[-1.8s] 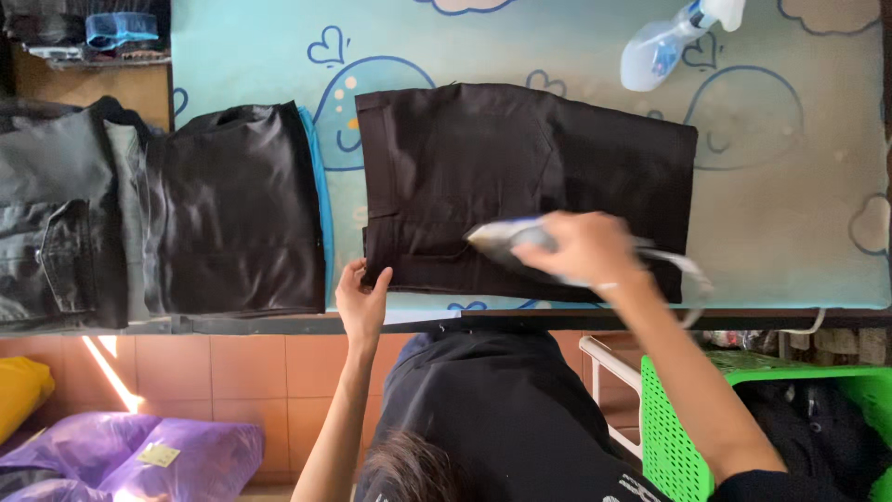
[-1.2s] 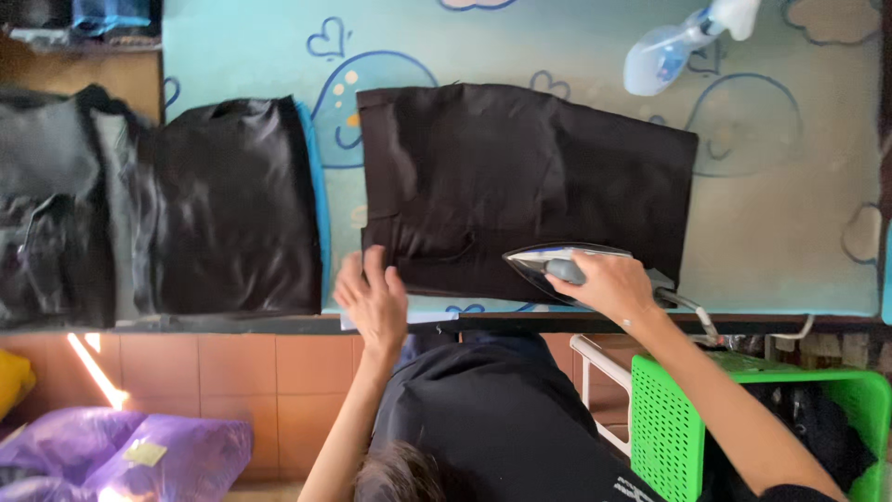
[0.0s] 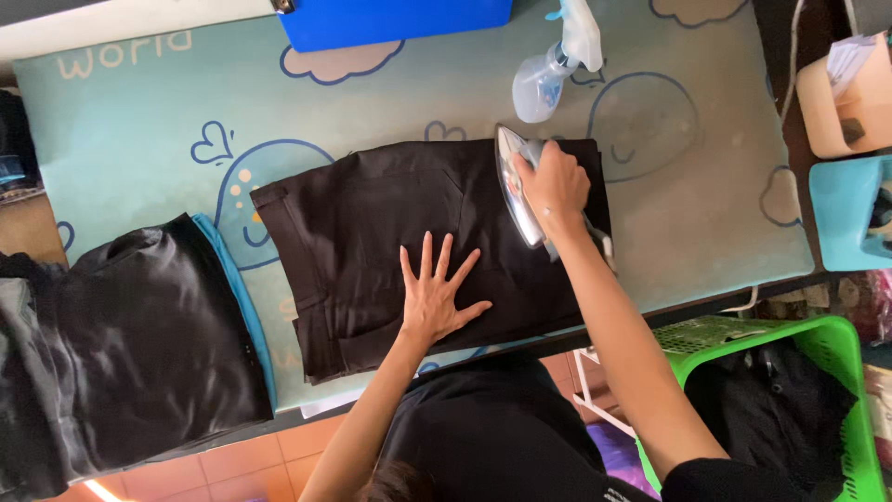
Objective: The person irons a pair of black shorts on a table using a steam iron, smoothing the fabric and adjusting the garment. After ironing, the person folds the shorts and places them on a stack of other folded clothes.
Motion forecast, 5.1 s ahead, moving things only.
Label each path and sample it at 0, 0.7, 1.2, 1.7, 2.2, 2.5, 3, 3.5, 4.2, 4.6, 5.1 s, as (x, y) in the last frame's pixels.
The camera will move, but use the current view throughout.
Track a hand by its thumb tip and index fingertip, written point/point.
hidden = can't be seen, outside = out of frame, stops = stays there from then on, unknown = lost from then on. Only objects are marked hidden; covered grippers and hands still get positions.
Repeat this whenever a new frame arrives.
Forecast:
grey steam iron: (524, 188) (573, 261) (446, 297) (425, 295) (377, 231) (360, 230) (363, 206) (443, 221) (579, 201) (452, 275) (464, 304)
left hand: (491, 306)/(479, 250) (486, 316)/(485, 267) (362, 322)/(319, 303) (328, 334)/(286, 325) (413, 331)/(347, 302) (414, 330)/(353, 297) (412, 329)/(352, 297) (426, 274)/(395, 236) (425, 277)/(399, 237) (346, 310)/(326, 284) (332, 324)/(303, 300)
right hand: (513, 158)/(542, 169) (578, 243)/(600, 262) (436, 308)/(458, 286) (413, 314)/(429, 284) (362, 232)/(386, 213) (348, 241)/(369, 218) (342, 202)/(364, 190) (427, 212)/(456, 204) (578, 164)/(605, 177) (444, 280)/(464, 259) (452, 318)/(480, 296)

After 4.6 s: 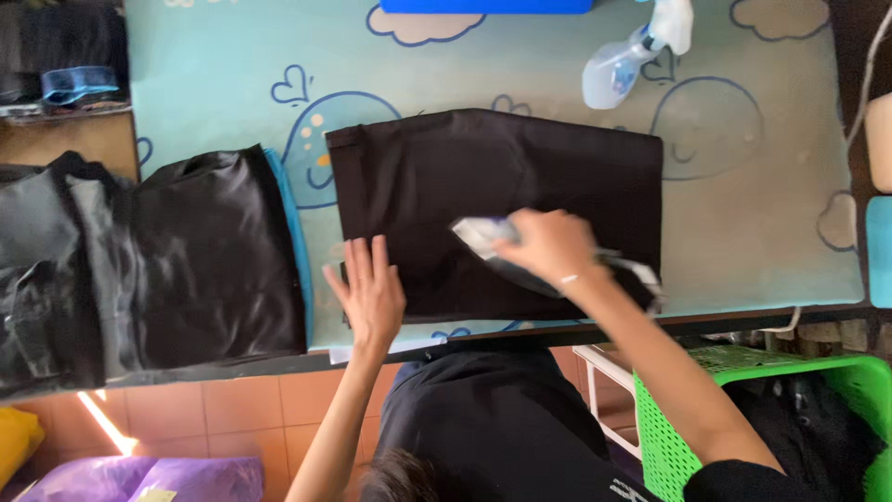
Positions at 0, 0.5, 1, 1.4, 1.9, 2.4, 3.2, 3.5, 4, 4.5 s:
grey steam iron: (502, 247) (509, 276) (562, 253) (668, 254) (747, 157) (733, 176) stops
black tailored shorts: (498, 212) (498, 212) (498, 212) (498, 212) (498, 212) (505, 222) (425, 215) (418, 220) (429, 215) (436, 218)
left hand: (392, 266)/(379, 237) (376, 279)/(354, 250) (497, 291)/(489, 251) (499, 291)/(493, 254) (536, 318)/(546, 302) (539, 281)/(531, 250) (495, 310)/(473, 296) (426, 307)/(412, 305) (384, 294)/(347, 289) (388, 259)/(358, 276)
right hand: (496, 247)/(516, 232) (497, 287)/(526, 271) (559, 237)/(590, 244) (672, 226)/(702, 244) (771, 175)/(757, 178) (625, 255)/(641, 260) (362, 260)/(368, 251) (431, 285)/(424, 267) (455, 267)/(449, 234) (485, 218)/(507, 202)

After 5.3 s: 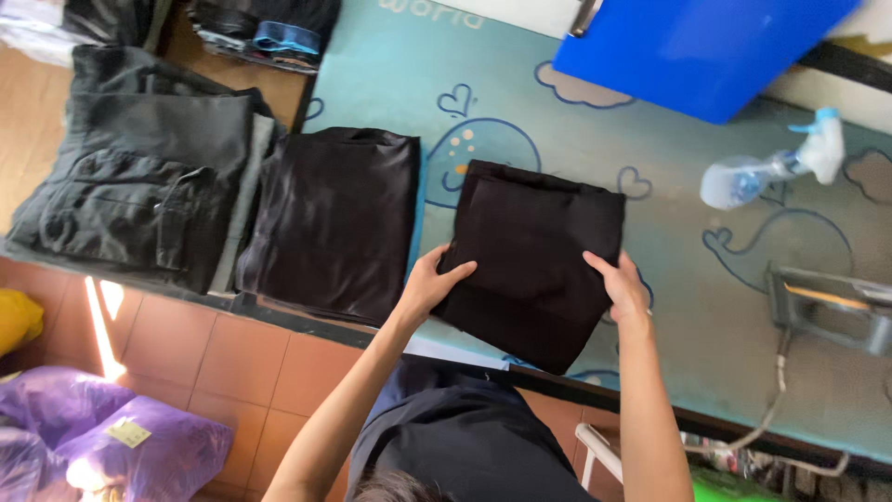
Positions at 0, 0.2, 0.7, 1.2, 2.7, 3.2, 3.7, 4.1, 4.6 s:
black tailored shorts: (532, 262) (532, 239) (354, 163) (163, 164) (183, 172) (140, 154) stops
left hand: (482, 263)/(464, 248) (470, 242)/(455, 216) (224, 163)/(215, 118) (37, 189)/(38, 185) (94, 85)/(77, 63) (100, 168)/(91, 136) (106, 168)/(88, 134) (92, 224)/(68, 190) (219, 429)/(219, 427)
right hand: (578, 247)/(603, 242) (581, 236)/(596, 230) (400, 129)/(434, 110) (202, 151)/(252, 147) (229, 101)/(268, 94) (128, 191)/(150, 153) (140, 214)/(157, 173) (314, 383)/(311, 364) (414, 491)/(416, 472)

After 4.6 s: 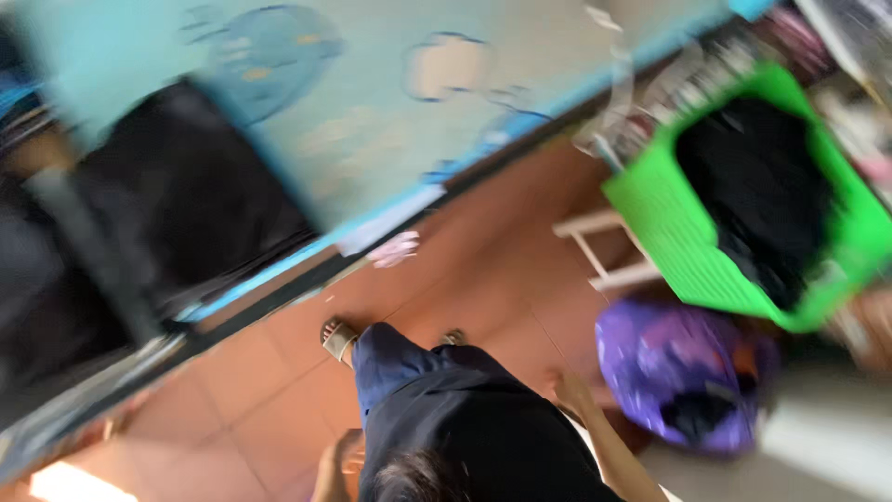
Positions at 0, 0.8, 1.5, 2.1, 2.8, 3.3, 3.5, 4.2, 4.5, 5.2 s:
black athletic shorts with printed side stripes: hidden (857, 250) (890, 335) outside (691, 189) (588, 121) (566, 129) (541, 33) (531, 93) (530, 74)
left hand: (366, 421)/(364, 427) (614, 288)/(600, 275) (887, 331)/outside (847, 256)/(846, 239) (634, 183)/(623, 156) (518, 65)/(520, 32) (473, 76)/(471, 67) (475, 81)/(490, 58) (498, 184)/(499, 157) (509, 124)/(518, 103)
right hand: (556, 383)/(548, 371) (773, 367)/(759, 361) outside outside (792, 145)/(814, 143) (671, 18)/(658, 5) (616, 27)/outside (633, 44)/(634, 22) (610, 136)/(608, 121) (602, 76)/(581, 60)

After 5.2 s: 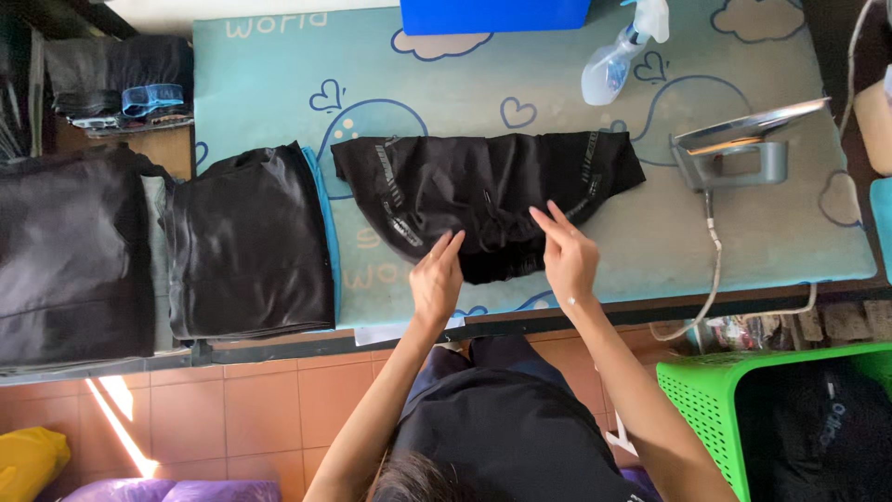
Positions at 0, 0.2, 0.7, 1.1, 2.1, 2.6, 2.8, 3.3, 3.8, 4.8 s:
black athletic shorts with printed side stripes: (488, 198) (491, 190) (490, 180) (481, 181) (571, 283) (723, 447) (680, 456) (666, 448) (708, 446) (485, 218)
left hand: (450, 252)/(462, 234) (458, 224)/(469, 198) (484, 211)/(487, 194) (475, 214)/(447, 173) (512, 263)/(502, 232) (645, 414)/(676, 376) (612, 412)/(648, 382) (583, 411)/(611, 388) (649, 456)/(662, 425) (389, 162)/(390, 161)
right hand: (552, 232)/(531, 214) (525, 208)/(503, 189) (509, 210)/(498, 187) (497, 214)/(473, 184) (652, 286)/(672, 265) (789, 443)/(814, 424) (745, 448)/(756, 427) (739, 457)/(750, 439) (784, 420)/(790, 404) (480, 93)/(476, 78)

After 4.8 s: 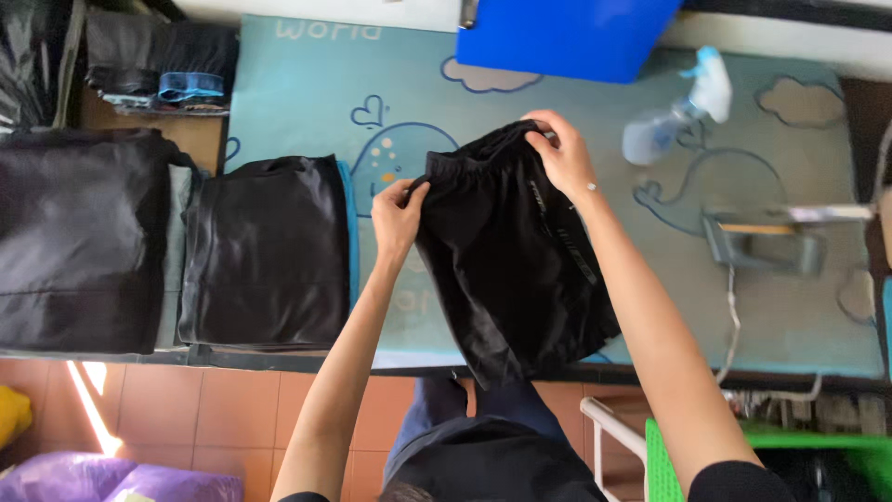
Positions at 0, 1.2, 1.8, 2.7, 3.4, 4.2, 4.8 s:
black athletic shorts with printed side stripes: (513, 254) (471, 215) (482, 211) (529, 267) (513, 270) (526, 158) (500, 218)
left hand: (426, 184)/(427, 182) (477, 312)/(462, 317) (390, 190)/(377, 196) (457, 201)/(455, 177) (442, 204)/(440, 188) (408, 215)/(422, 212) (405, 273)/(382, 271)
right hand: (528, 129)/(526, 114) (563, 237)/(576, 247) (537, 268)/(553, 290) (623, 234)/(634, 216) (601, 228)/(605, 221) (626, 228)/(612, 205) (593, 243)/(607, 240)

